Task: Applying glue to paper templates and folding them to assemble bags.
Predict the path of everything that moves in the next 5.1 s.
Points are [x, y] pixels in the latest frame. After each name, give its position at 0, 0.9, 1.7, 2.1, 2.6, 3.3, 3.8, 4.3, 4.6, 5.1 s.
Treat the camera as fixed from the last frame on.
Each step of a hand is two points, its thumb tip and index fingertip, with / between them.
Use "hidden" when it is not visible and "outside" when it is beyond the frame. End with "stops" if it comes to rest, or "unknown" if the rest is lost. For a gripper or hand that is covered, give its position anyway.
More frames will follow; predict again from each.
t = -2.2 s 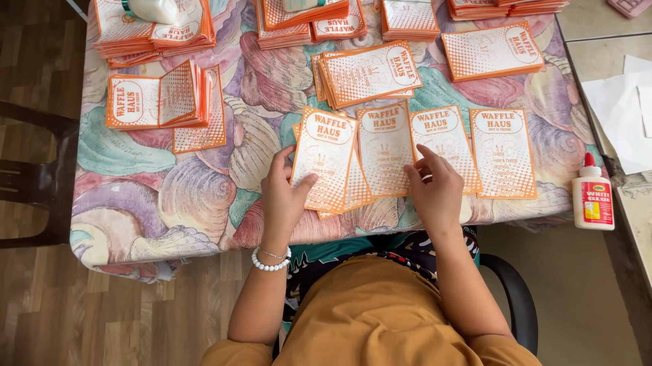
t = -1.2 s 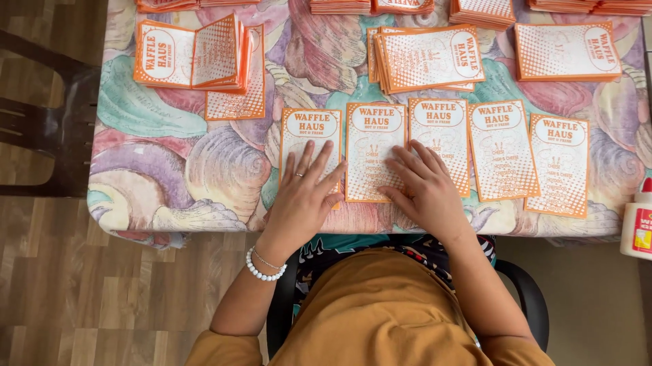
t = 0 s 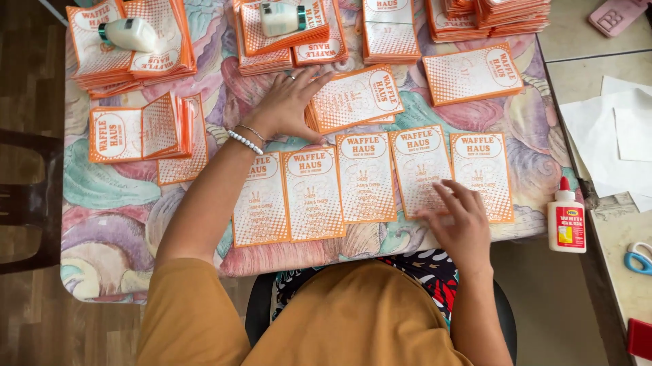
orange and white Waffle Haus paper template: [481, 178] [480, 166] [487, 169] [487, 169] [487, 169] [487, 169] [487, 169] [487, 169] [489, 175] [471, 204]
left hand: [323, 146]/[333, 72] [314, 131]/[335, 61] [208, 228]/[179, 213] unknown
right hand: [420, 211]/[433, 186] [462, 189]/[502, 166] outside outside outside outside [512, 202]/[534, 183] [492, 207]/[516, 194] [498, 214]/[509, 199] [477, 240]/[492, 213]

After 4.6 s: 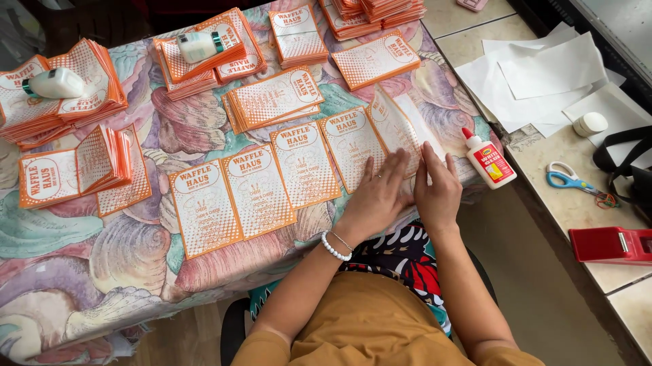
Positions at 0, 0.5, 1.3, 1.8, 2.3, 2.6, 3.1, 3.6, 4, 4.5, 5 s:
orange and white Waffle Haus paper template: [405, 132] [397, 160] [407, 147] [422, 144] stops
white glue bottle with red cap: [490, 162] [490, 162] [489, 162] [534, 158] [641, 180] [629, 216] [553, 193] [481, 189] [447, 188] [459, 184] [472, 179]
left hand: [414, 195]/[404, 155] [356, 178]/[350, 144] [369, 187]/[370, 173] [389, 187]/[388, 173] [389, 210]/[394, 185] [386, 211]/[392, 191] [388, 212]/[394, 190] [385, 213]/[391, 191] [380, 211]/[389, 192] [378, 210]/[389, 187] [381, 209]/[387, 184]
right hand: [422, 163]/[423, 144] [406, 186]/[408, 156] [478, 197]/[483, 148] [521, 167]/[543, 165] [621, 166]/[629, 180] outside/[628, 248] [525, 179]/[540, 178] [458, 179]/[464, 186] [425, 180]/[442, 177] [434, 176]/[451, 173] [445, 167]/[456, 175]

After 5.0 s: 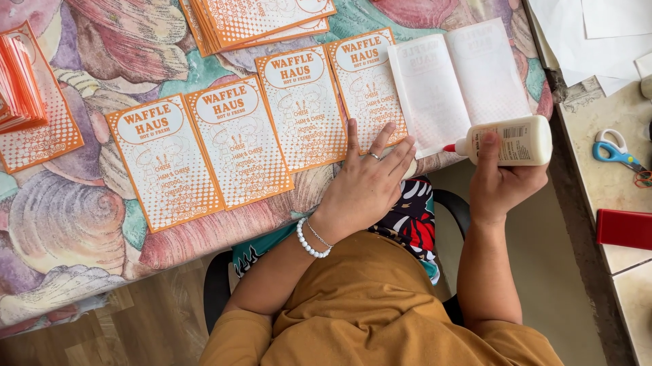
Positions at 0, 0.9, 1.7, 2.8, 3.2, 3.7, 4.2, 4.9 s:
orange and white Waffle Haus paper template: [461, 87] [460, 86] [461, 85] [448, 88] [445, 88] [444, 85] [448, 71] [462, 62]
white glue bottle with red cap: [506, 142] [534, 139] [530, 144] [533, 140] [544, 136] [600, 159] [582, 168] [593, 183]
left hand: [403, 180]/[414, 148] [405, 182]/[416, 148] [404, 181]/[418, 148] [441, 97]/[456, 100] [420, 102]/[430, 109] [426, 110]/[431, 115] [453, 119]/[460, 86] [428, 61]/[429, 11]
right hand: [494, 132]/[503, 143] [524, 125]/[527, 135] [519, 132]/[529, 135] [526, 130]/[541, 131] [536, 125]/[555, 129] [601, 145]/[625, 147] [584, 155]/[590, 161] [595, 172]/[599, 180]

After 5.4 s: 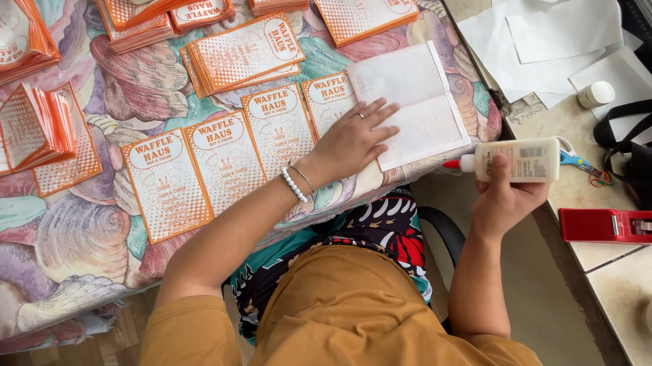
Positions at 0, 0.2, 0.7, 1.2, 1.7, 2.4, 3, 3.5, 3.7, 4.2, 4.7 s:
orange and white Waffle Haus paper template: [409, 106] [404, 104] [398, 101] [396, 102] [396, 103] [397, 102] [395, 102] [397, 102] [397, 100] [403, 102] [424, 104]
white glue bottle with red cap: [513, 162] [463, 157] [431, 164] [441, 162] [462, 156] [471, 156] [485, 159] [503, 154] [522, 150] [513, 154] [557, 153]
left hand: [386, 147]/[398, 131] [384, 151]/[394, 136] [382, 161]/[390, 136] [379, 161]/[387, 137] [381, 160]/[387, 135] [381, 159]/[387, 133] [378, 158]/[385, 133] [380, 161]/[387, 133] [378, 163]/[386, 130] [380, 156]/[379, 141] [401, 111]/[391, 79]
right hand: [503, 153]/[516, 158] [435, 148]/[462, 144] [402, 156]/[426, 150] [410, 156]/[433, 152] [434, 141]/[454, 143] [449, 140]/[473, 140] [463, 145]/[492, 147] [484, 138]/[513, 140] [502, 135]/[545, 139] [496, 136]/[536, 139] [551, 140]/[566, 147]

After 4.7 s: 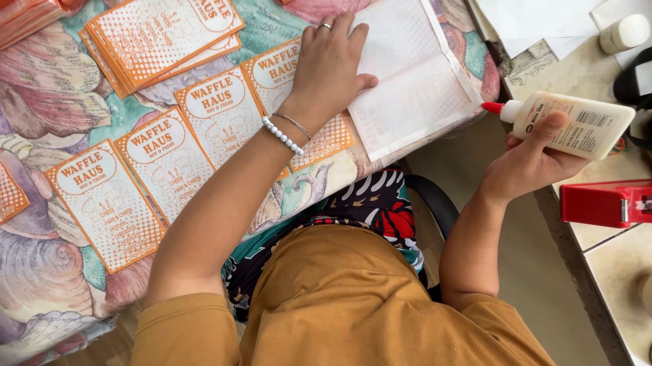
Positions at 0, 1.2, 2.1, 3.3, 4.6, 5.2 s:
orange and white Waffle Haus paper template: [404, 71] [417, 94] [367, 176] [350, 238] [318, 245] [314, 260]
white glue bottle with red cap: [568, 124] [490, 81] [477, 92] stops
left hand: [377, 82]/[360, 41] [368, 97]/[404, 50] [320, 209]/[330, 215] [319, 216]/[314, 204] [310, 224]/[314, 233] [311, 252]/[310, 242]
right hand: [563, 116]/[581, 119] [503, 104]/[536, 86] [380, 247]/[433, 117] [406, 207]/[511, 178] [322, 221]/[328, 216] [351, 229]/[364, 229]

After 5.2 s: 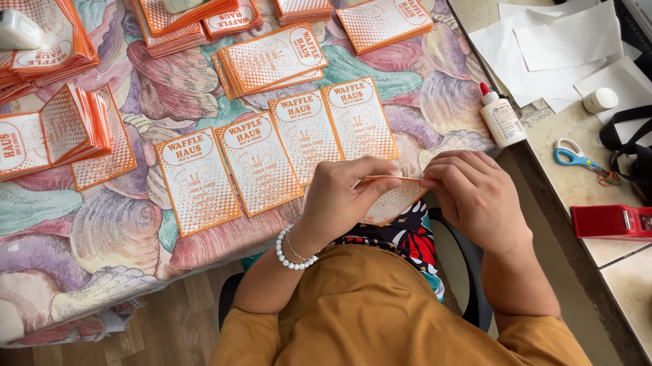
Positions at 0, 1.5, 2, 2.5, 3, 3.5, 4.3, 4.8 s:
orange and white Waffle Haus paper template: [392, 195] [399, 169] [400, 171] [402, 164] [408, 164] [410, 163] [415, 148] [419, 151]
left hand: [397, 178]/[397, 170] [346, 160]/[342, 157] [343, 155]/[344, 155] [347, 145]/[352, 150] [391, 187]/[384, 158] [391, 192]/[387, 157] [378, 161]/[389, 141] [385, 167]/[393, 154]
right hand: [423, 173]/[430, 179] [462, 145]/[511, 111] [465, 143]/[499, 117] [463, 132]/[482, 113] [428, 137]/[440, 112] [441, 141]/[428, 128] [379, 191]/[374, 170] [437, 183]/[455, 166]

